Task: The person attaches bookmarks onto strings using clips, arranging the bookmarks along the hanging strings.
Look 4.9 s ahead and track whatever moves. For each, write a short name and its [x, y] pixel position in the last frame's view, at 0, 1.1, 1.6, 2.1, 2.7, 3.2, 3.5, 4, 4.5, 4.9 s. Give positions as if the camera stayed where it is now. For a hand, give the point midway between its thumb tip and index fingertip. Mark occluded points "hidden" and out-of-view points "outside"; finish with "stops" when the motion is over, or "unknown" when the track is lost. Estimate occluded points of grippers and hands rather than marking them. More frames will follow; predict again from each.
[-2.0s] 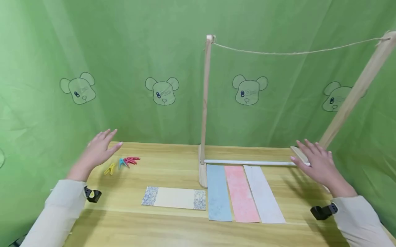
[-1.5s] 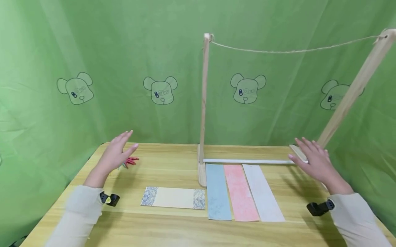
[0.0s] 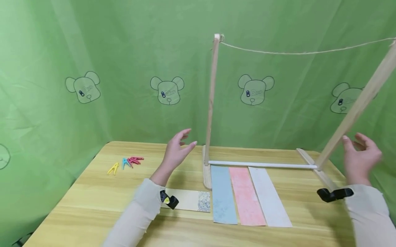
wooden rack with string: [262, 165] [262, 165] [262, 164] [256, 163] [247, 163] [239, 162] [235, 162] [228, 162] [225, 162] [222, 162]
left hand: [203, 136] [220, 132] [219, 133] [214, 133] [203, 134] [194, 133] [190, 133] [183, 133] [179, 133] [176, 132]
right hand: [356, 134] [346, 135] [345, 136] [341, 137] [329, 137] [318, 137] [312, 137] [305, 137] [302, 137] [298, 137]

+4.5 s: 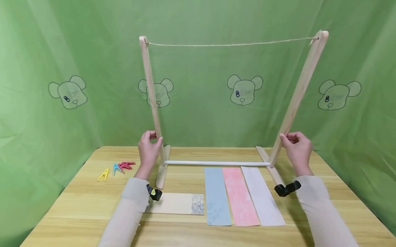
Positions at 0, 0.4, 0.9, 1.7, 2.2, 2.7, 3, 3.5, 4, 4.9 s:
left hand: [170, 135] [167, 135] [165, 135] [163, 135] [163, 135] [164, 140] [157, 147] [137, 157] [121, 161] [115, 175]
right hand: [291, 136] [288, 136] [286, 135] [284, 135] [284, 135] [283, 138] [283, 150] [275, 170] [272, 186] [270, 198]

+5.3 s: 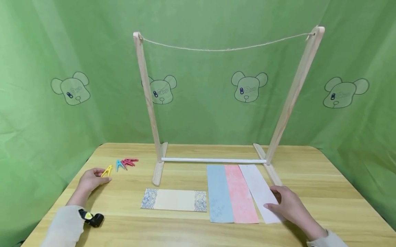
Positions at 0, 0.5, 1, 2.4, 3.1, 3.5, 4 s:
white bookmark: [260, 193] [261, 193] [262, 193] hidden [253, 170] [245, 155] [245, 136]
yellow clip: [108, 171] [108, 171] [109, 171] [119, 148] [142, 135] [152, 128] [166, 112]
left hand: [118, 174] [120, 174] [118, 175] [132, 146] [155, 132] [165, 123] [179, 107]

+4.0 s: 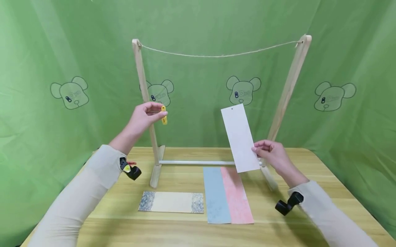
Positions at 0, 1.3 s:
white bookmark: [240, 138] [247, 106]
yellow clip: [164, 115] [206, 70]
left hand: [176, 110] [217, 66]
right hand: [261, 148] [263, 119]

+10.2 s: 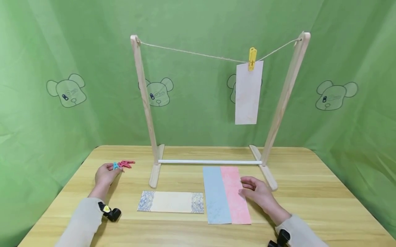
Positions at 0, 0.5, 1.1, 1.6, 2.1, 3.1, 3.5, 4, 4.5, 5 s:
pink bookmark: [235, 195] [234, 195] [242, 193] [242, 194] [242, 193] [244, 187] [237, 174] [229, 156] [221, 142] [217, 131]
blue clip: [116, 166] [116, 166] [116, 166] [116, 166] [115, 166] [115, 159] [127, 155] [141, 154] [157, 146] [174, 127]
left hand: [127, 166] [127, 166] [128, 168] [127, 170] [126, 170] [125, 158] [136, 152] [151, 149] [168, 142] [184, 124]
right hand: [249, 183] [246, 187] [254, 186] [255, 191] [255, 189] [258, 179] [254, 169] [248, 156] [241, 144] [236, 134]

